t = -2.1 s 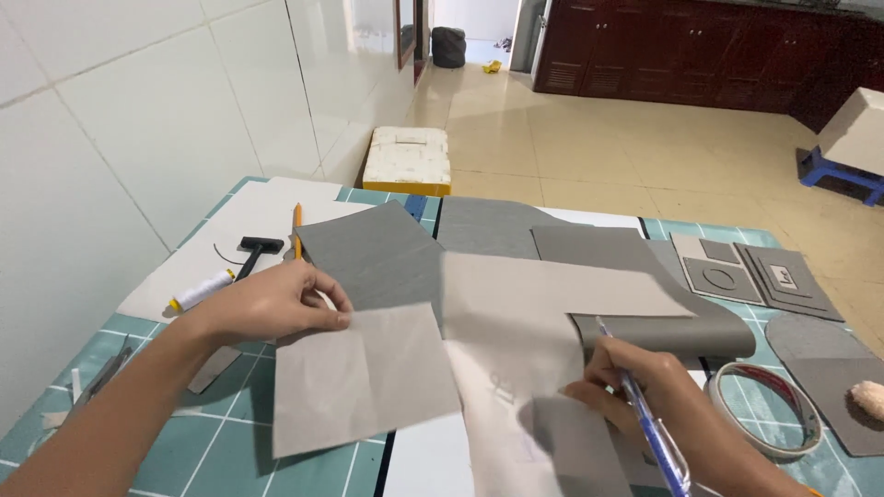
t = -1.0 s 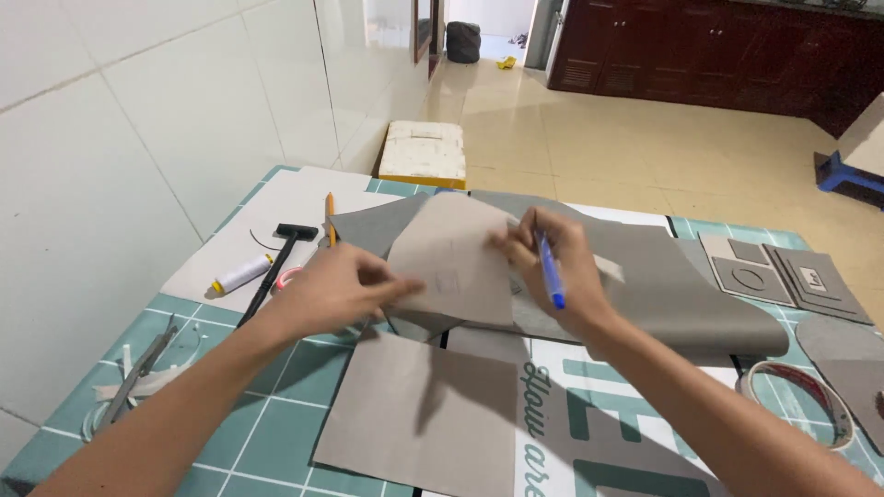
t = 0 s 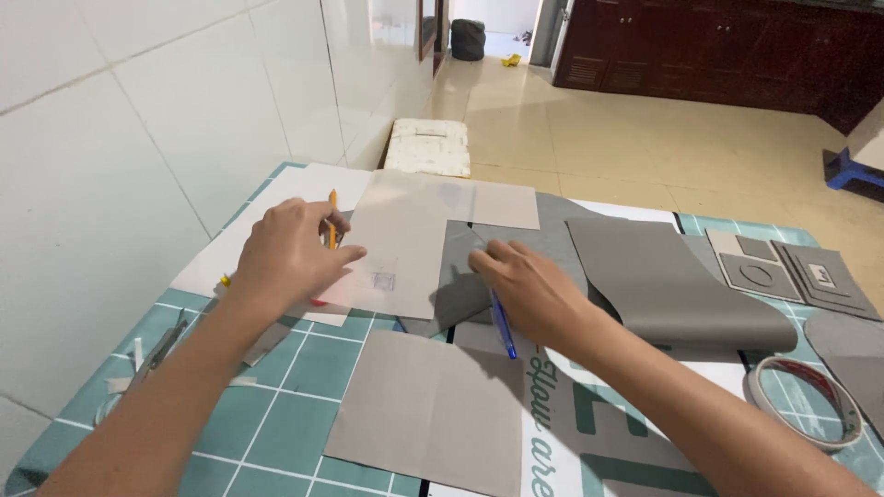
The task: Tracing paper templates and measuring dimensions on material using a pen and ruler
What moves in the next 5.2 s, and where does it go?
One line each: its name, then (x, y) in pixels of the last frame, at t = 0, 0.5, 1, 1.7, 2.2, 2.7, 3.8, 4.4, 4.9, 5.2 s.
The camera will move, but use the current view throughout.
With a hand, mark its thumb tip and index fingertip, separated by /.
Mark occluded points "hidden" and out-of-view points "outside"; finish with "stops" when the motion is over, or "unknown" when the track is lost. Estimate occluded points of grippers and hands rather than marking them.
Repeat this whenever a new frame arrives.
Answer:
square piece, beige on one side and dark grey on the other: (431, 411) (431, 411) (431, 411) (431, 411) (458, 375) (456, 437) (482, 438) stops
translucent blue ruler: (401, 326) (401, 326) (401, 326) (401, 326) (401, 326) (401, 326) (401, 326) (395, 337) (357, 376) (353, 393)
left hand: (359, 251)/(345, 239) (434, 393)/(427, 347) (396, 344)/(393, 310) (247, 299)/(231, 308) (300, 243)/(292, 257) (333, 269)/(340, 269) (320, 256)/(307, 269) (416, 352)/(375, 345) (336, 478)/(303, 414) outside/(319, 460)
right hand: (518, 285)/(480, 277) (647, 333)/(619, 327) (729, 433)/(694, 402) (485, 432)/(516, 382) (534, 392)/(578, 418) outside outside/(477, 471) outside/(487, 476) outside outside

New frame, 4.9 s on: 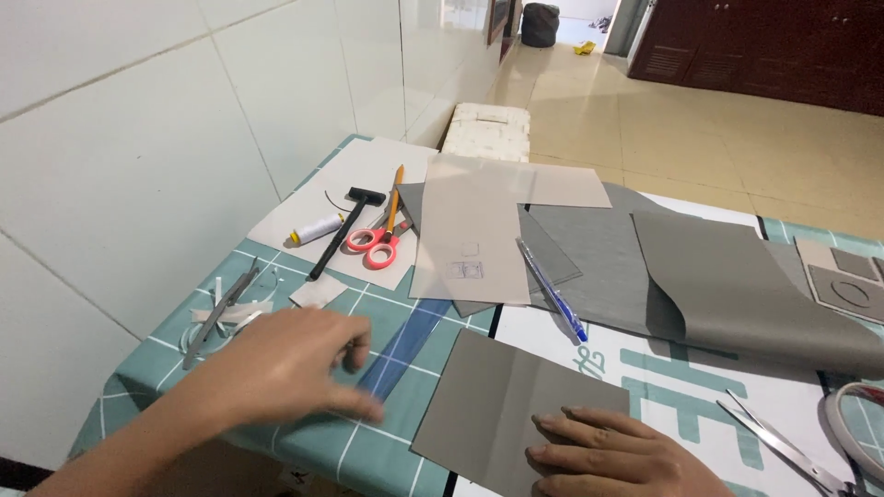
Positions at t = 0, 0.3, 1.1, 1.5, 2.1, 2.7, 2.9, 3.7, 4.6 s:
translucent blue ruler: (412, 338) (406, 355) (560, 465) (533, 404) (554, 402) (669, 349) (693, 386) (551, 422) (580, 452)
orange pencil: (395, 200) (395, 200) (395, 200) (395, 200) (395, 200) (395, 200) (395, 200) (393, 195) (760, 381)
left hand: (385, 428)/(359, 366) (337, 483)/(371, 409) (350, 492)/outside (420, 386)/(437, 362) (435, 367)/(439, 356) outside outside/(552, 483) (522, 480)/(543, 434) outside/(545, 448)
right hand: outside/(531, 478) outside/(536, 477) (673, 390)/(657, 339) (636, 452)/(614, 401) (653, 449)/(642, 402) (765, 194)/(764, 210) (573, 249)/(565, 266) (407, 224)/(407, 227) (798, 359)/(657, 365)

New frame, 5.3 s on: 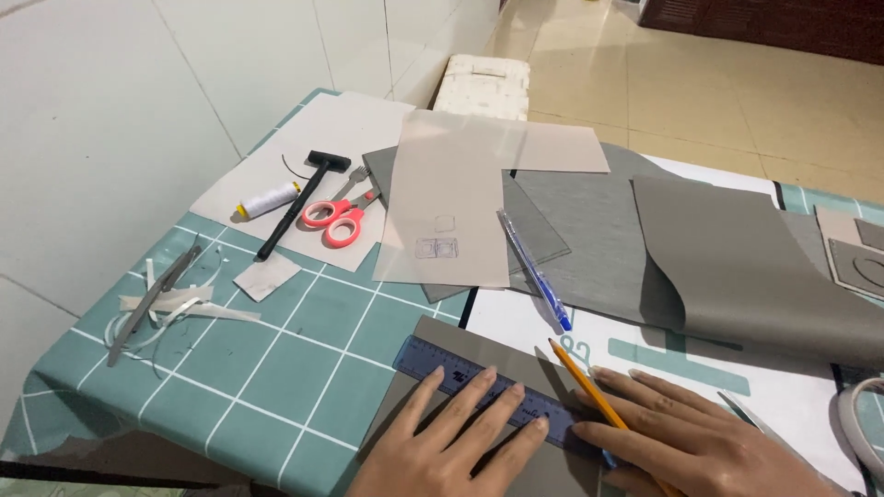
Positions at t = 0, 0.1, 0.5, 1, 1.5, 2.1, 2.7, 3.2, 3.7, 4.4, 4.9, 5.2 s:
translucent blue ruler: (559, 424) (558, 423) (554, 423) (552, 442) stops
orange pencil: (615, 421) (615, 418) (611, 419) (657, 422) (658, 420) (653, 416) (650, 410) (654, 415) stops
left hand: outside/(544, 423) outside/(544, 420) (535, 496)/(541, 419) outside/(531, 432) outside/(536, 434) outside/(537, 434) outside/(534, 433) outside/(534, 434) outside/(536, 435) outside/(537, 435) outside/(537, 435) outside/(535, 437)
right hand: (620, 486)/(573, 423) (620, 484)/(574, 425) (621, 487)/(573, 438) (635, 491)/(589, 379) (630, 494)/(597, 375) outside/(597, 378) outside/(603, 377) outside/(599, 370) outside/(596, 370) outside/(599, 376) outside/(595, 377) outside/(598, 375)

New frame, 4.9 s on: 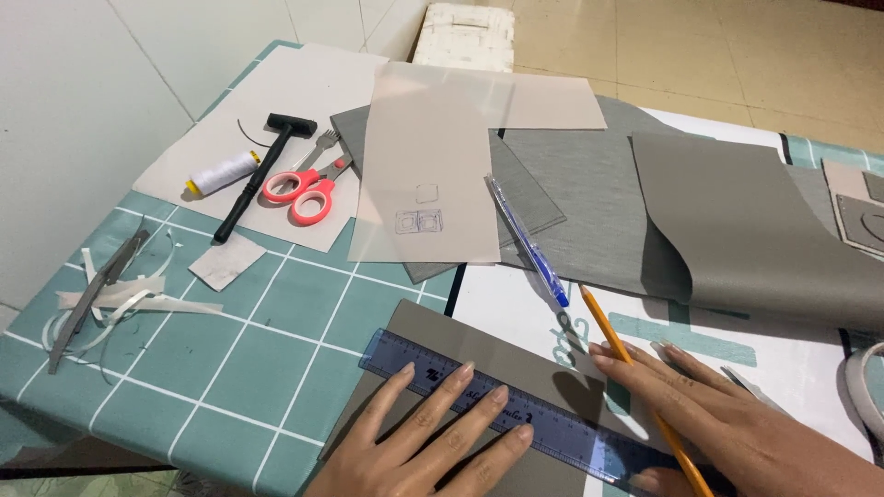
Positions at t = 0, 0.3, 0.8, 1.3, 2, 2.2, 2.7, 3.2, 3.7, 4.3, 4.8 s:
translucent blue ruler: (544, 429) (543, 430) (571, 440) stops
orange pencil: (649, 400) (653, 401) (868, 377) outside outside outside outside outside outside outside outside
large grey leather-like sheet: (660, 208) (660, 208) (660, 208) (660, 208) (660, 208) (660, 208) (661, 214) (680, 237) (685, 251) (716, 282) (705, 283)
large scissors with amber handles: (742, 381) (742, 381) (834, 466) outside outside stops
right hand: (625, 483)/(587, 353) (632, 477)/(591, 351) (808, 407)/(812, 349) outside outside (881, 273)/outside (850, 233)/outside (860, 296)/outside (856, 335)/outside outside (830, 328)/outside

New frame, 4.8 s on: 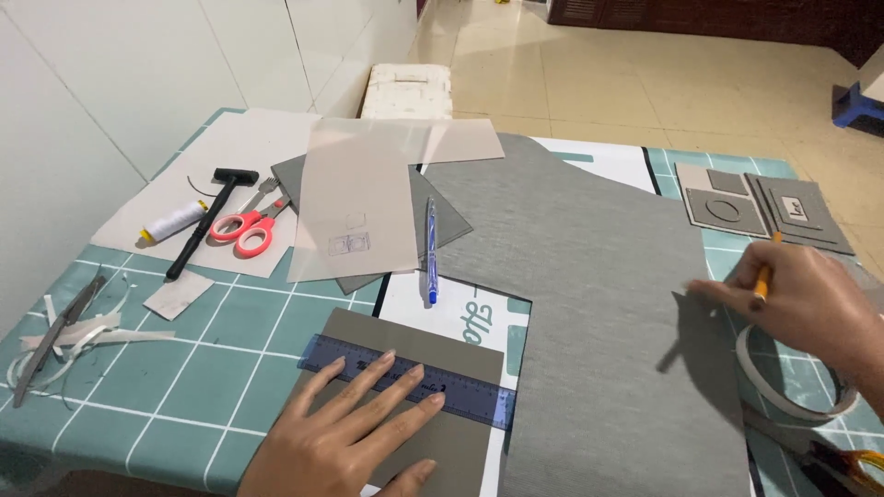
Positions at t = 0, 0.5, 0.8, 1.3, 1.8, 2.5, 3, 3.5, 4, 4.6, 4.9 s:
orange pencil: (765, 273) (742, 248) (725, 235) (738, 173) (668, 246) (623, 365) (623, 367) (622, 365) (622, 366) (621, 365) (631, 358)
large grey leather-like sheet: (601, 269) (599, 268) (582, 267) (607, 254) (600, 243) stops
left hand: (432, 463)/(440, 398) (438, 464)/(439, 397) (438, 469)/(442, 398) (439, 468)/(440, 397) (441, 472)/(440, 398) (442, 477)/(443, 398) (444, 474)/(441, 394) (443, 478)/(441, 394) stops
right hand: (693, 290)/(751, 303) (672, 257)/(720, 262) (677, 249)/(724, 240) (700, 195)/(717, 186) (608, 248)/(618, 241) (528, 327)/(546, 375) (530, 334)/(557, 378) (531, 334)/(558, 378) (532, 335)/(559, 378) (532, 335)/(557, 379) (544, 326)/(565, 370)

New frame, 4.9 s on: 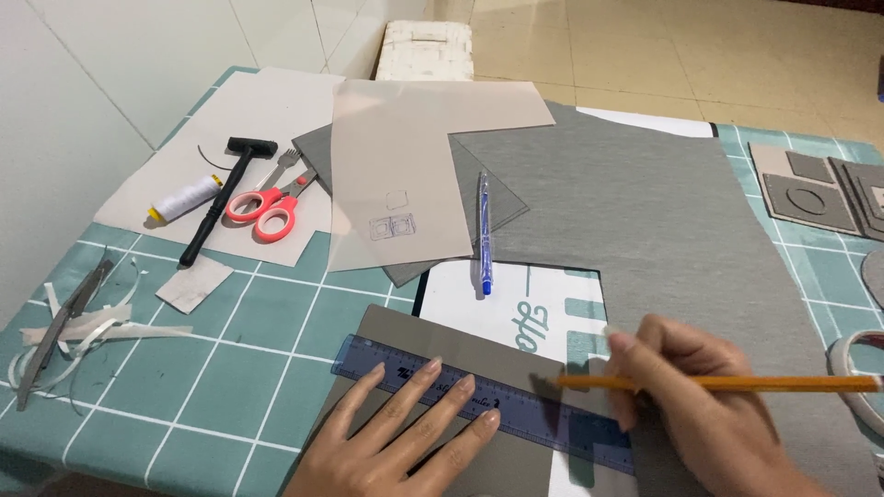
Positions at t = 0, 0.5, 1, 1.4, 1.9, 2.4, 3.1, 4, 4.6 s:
square piece, beige on one side and dark grey on the other: (435, 417) (435, 417) (435, 417) (435, 417) (435, 437) (333, 379) (335, 395) stops
translucent blue ruler: (539, 421) (539, 421) (539, 421) (539, 419) (496, 482) (351, 425) (267, 406) (469, 471) (573, 424)
orange pencil: (721, 382) (729, 357) (712, 397) (731, 388) outside outside outside outside outside
large grey leather-like sheet: (666, 236) (666, 236) (666, 236) (666, 236) (673, 248) (668, 253) (647, 241) stops
left hand: outside/(497, 415) outside/(496, 413) outside/(497, 415) outside/(494, 416) outside/(431, 477) (265, 444)/(294, 403) (182, 430)/(209, 375) (267, 471)/(337, 406) (567, 384)/(625, 398)
right hand: (609, 336)/(635, 389) (653, 293)/(638, 323) (602, 351)/(616, 361) (626, 315)/(593, 338) outside outside outside outside outside/(760, 306)

